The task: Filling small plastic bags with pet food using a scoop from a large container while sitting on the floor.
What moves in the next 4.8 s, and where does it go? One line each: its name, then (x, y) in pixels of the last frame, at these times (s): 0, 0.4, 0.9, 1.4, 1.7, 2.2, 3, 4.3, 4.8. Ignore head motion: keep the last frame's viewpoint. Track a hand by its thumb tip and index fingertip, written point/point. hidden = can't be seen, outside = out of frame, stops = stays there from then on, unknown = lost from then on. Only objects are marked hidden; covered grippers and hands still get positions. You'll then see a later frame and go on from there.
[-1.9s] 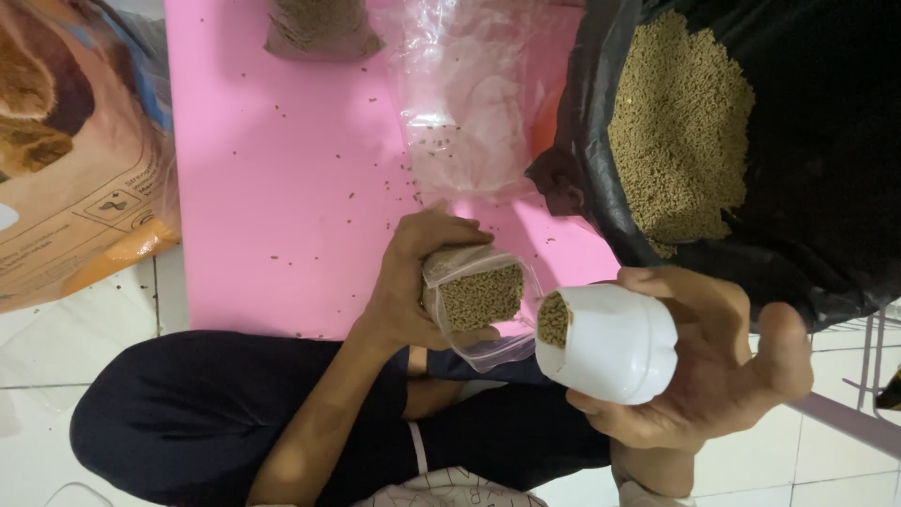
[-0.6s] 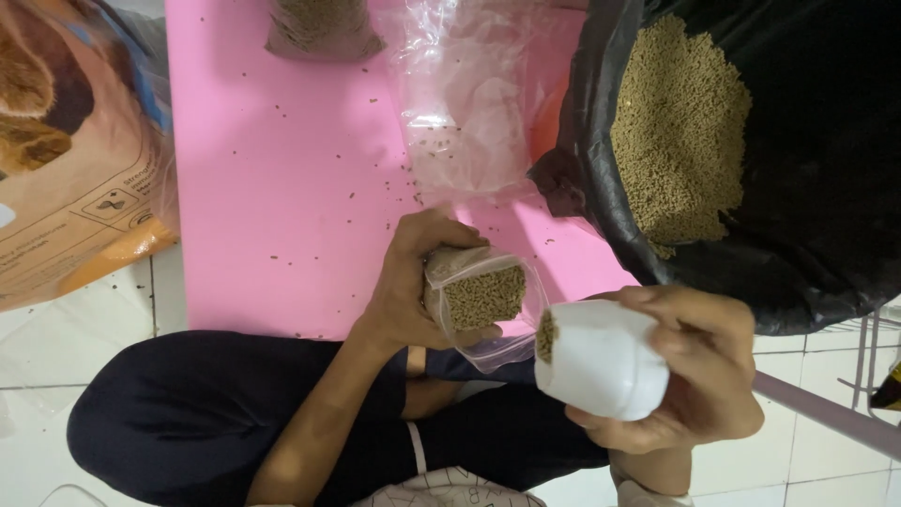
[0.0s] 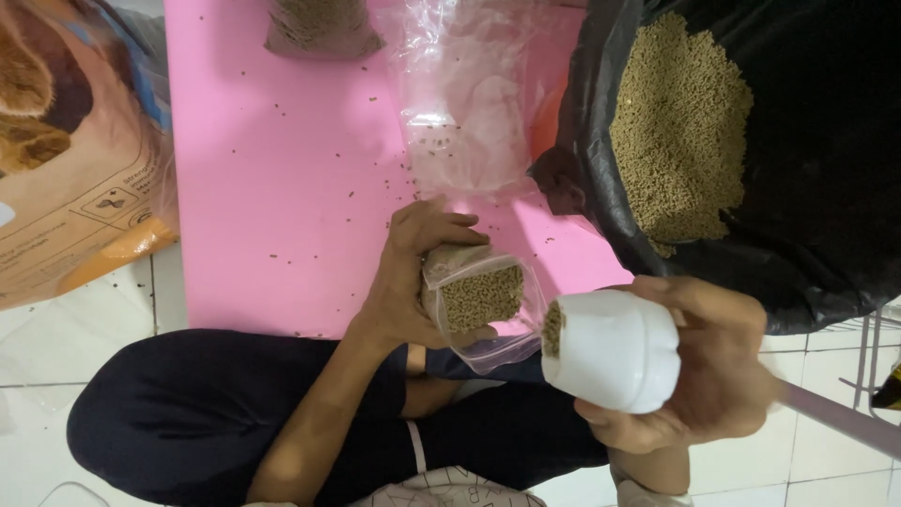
white plastic scoop cup: (610, 351) (604, 351) (605, 349) (612, 358) (620, 358) (616, 358) (555, 331) (631, 191) (630, 155)
small clear zip bag of pellets: (481, 304) (481, 306) (484, 303) (484, 304) (485, 303) (485, 303) (479, 300) (481, 323) (482, 326)
left hand: (495, 339)/(453, 230) (498, 335)/(480, 240) (495, 335)/(479, 233) (500, 334)/(480, 243) (492, 337)/(478, 239) (492, 337)/(478, 239) (483, 353)/(486, 231) (421, 359)/(472, 256) (425, 339)/(476, 251)
right hand: (593, 401)/(743, 346) (600, 404)/(698, 340) (594, 401)/(688, 354) (596, 407)/(674, 333) (593, 400)/(672, 326) (593, 402)/(670, 339) (556, 376)/(578, 345) (618, 175)/(596, 160) (630, 117)/(577, 126)

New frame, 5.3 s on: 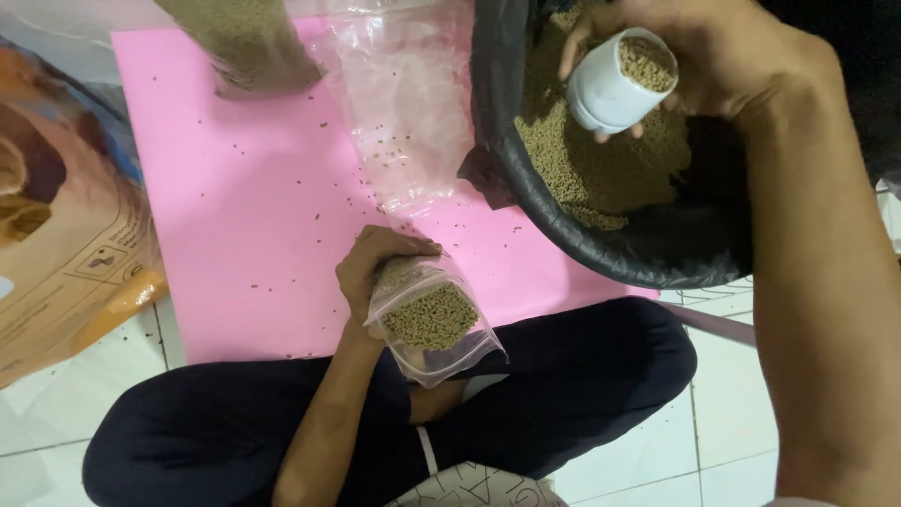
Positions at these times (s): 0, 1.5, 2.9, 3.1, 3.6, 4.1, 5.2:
white plastic scoop cup: (621, 82) (528, 248) (508, 250) stops
small clear zip bag of pellets: (429, 317) (427, 282) (421, 285) (419, 282) (421, 284) (417, 281) (427, 286)
left hand: (410, 276)/(420, 250) (454, 331)/(396, 233) (436, 346)/(397, 240) (427, 332)/(401, 243) (443, 337)/(400, 245) (436, 351)/(392, 211) (441, 330)/(418, 228)
right hand: (633, 88)/(579, 62) (500, 281)/(558, 214) (485, 272)/(538, 253) (489, 276)/(530, 248) (494, 263)/(539, 266) (478, 268)/(522, 246) (486, 282)/(525, 245)

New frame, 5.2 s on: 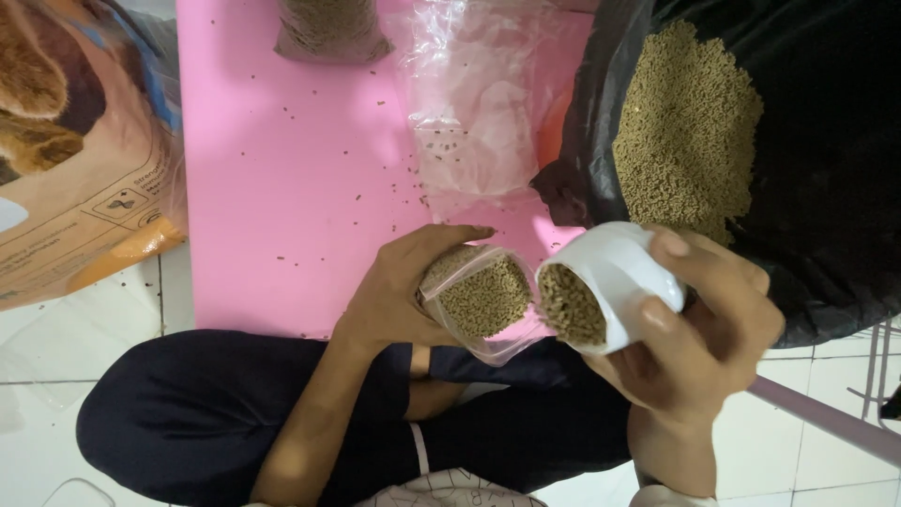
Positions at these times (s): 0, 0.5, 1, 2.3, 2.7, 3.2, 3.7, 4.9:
right hand: (568, 313)/(634, 286) (629, 295)/(640, 273) (604, 296)/(653, 302) (587, 312)/(633, 284) (559, 298)/(672, 281) (579, 286)/(645, 280) (582, 300)/(642, 264) (602, 328)/(681, 304)

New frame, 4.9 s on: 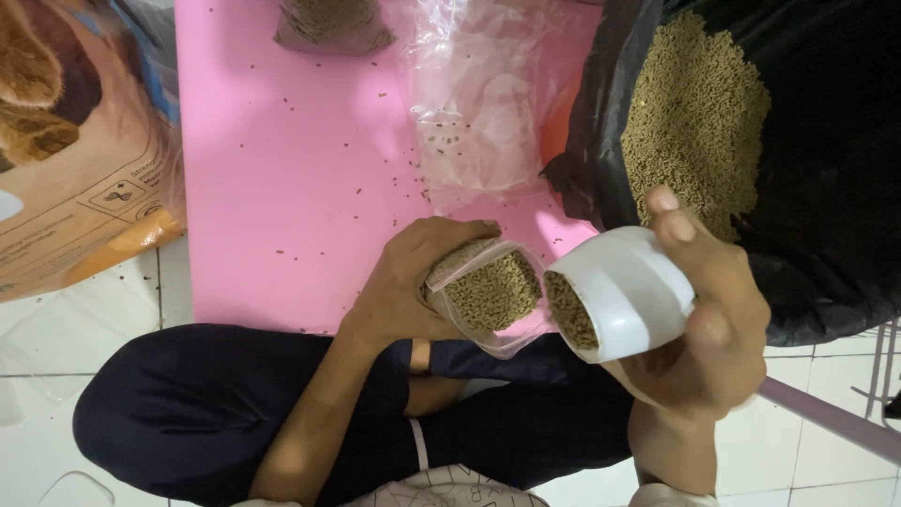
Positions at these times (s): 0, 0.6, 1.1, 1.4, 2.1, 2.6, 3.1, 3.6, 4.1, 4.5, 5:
white plastic scoop cup: (619, 293) (619, 302) (616, 296) (624, 305) (621, 297) (645, 308) (626, 291) (629, 294) (613, 285) (616, 283) (633, 292)
right hand: (609, 326)/(694, 302) (687, 334)/(655, 259) (580, 325)/(665, 298) (587, 319)/(685, 305) (637, 305)/(639, 269) (667, 335)/(717, 343) (577, 294)/(682, 294) (571, 286)/(719, 327) (569, 307)/(653, 261) (577, 319)/(644, 280) (626, 322)/(704, 294)

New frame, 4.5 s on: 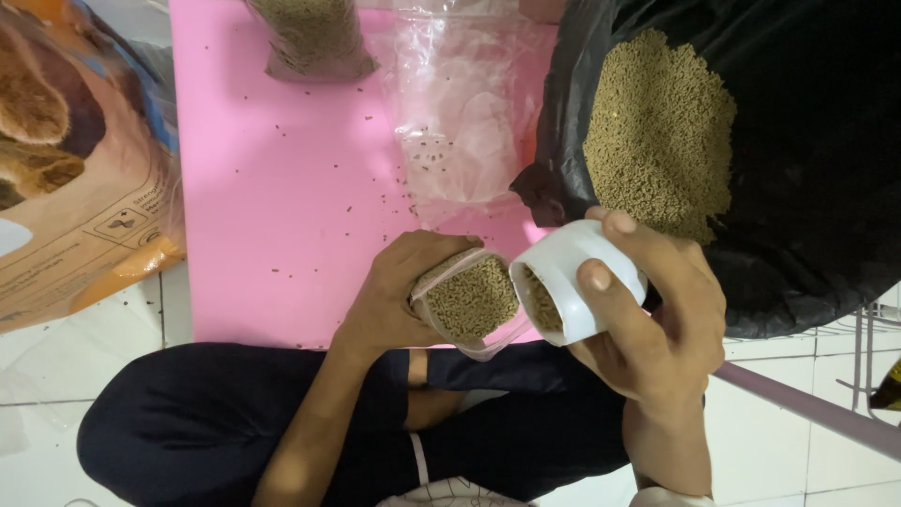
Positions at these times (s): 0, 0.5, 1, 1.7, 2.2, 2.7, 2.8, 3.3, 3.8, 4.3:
white plastic scoop cup: (577, 282) (589, 289) (589, 293) (588, 286) (594, 292) (589, 288) (596, 285) (595, 285) (588, 276) (597, 285)
right hand: (545, 317)/(601, 278) (589, 318)/(646, 286) (555, 302)/(626, 292) (557, 293)/(615, 284) (655, 328)/(635, 253) (555, 286)/(626, 260) (549, 327)/(646, 249) (551, 293)/(623, 284) (542, 281)/(623, 285) (550, 309)/(635, 284)

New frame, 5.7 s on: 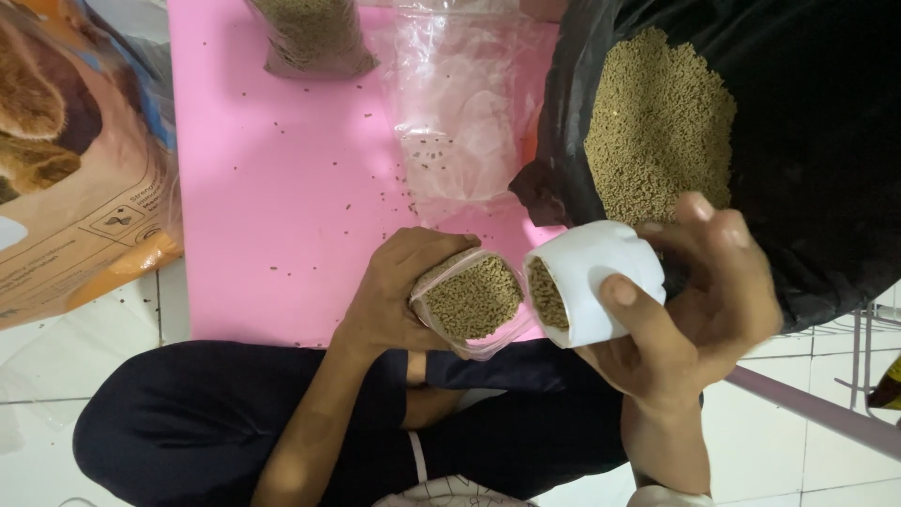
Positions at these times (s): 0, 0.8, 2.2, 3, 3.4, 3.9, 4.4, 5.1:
white plastic scoop cup: (593, 283) (588, 281) (494, 320) (510, 329) (796, 168) (664, 167) (755, 83) (616, 308)
small clear zip bag of pellets: (469, 299) (469, 298) (447, 290) (454, 301) (477, 298) (470, 303) (463, 293) (467, 270)
left hand: (473, 350)/(467, 245) (473, 345)/(466, 245) (475, 339)/(469, 245) (485, 353)/(473, 246) (473, 331)/(463, 243) (469, 303)/(453, 238) (467, 315)/(444, 240) (470, 299)/(429, 223)
right hand: (587, 280)/(623, 275) (542, 279)/(605, 276) (575, 258)/(563, 265) (507, 370)/(518, 314) (741, 236)/(821, 102) (673, 185)/(679, 157) (729, 136)/(778, 31) (586, 341)/(651, 272)

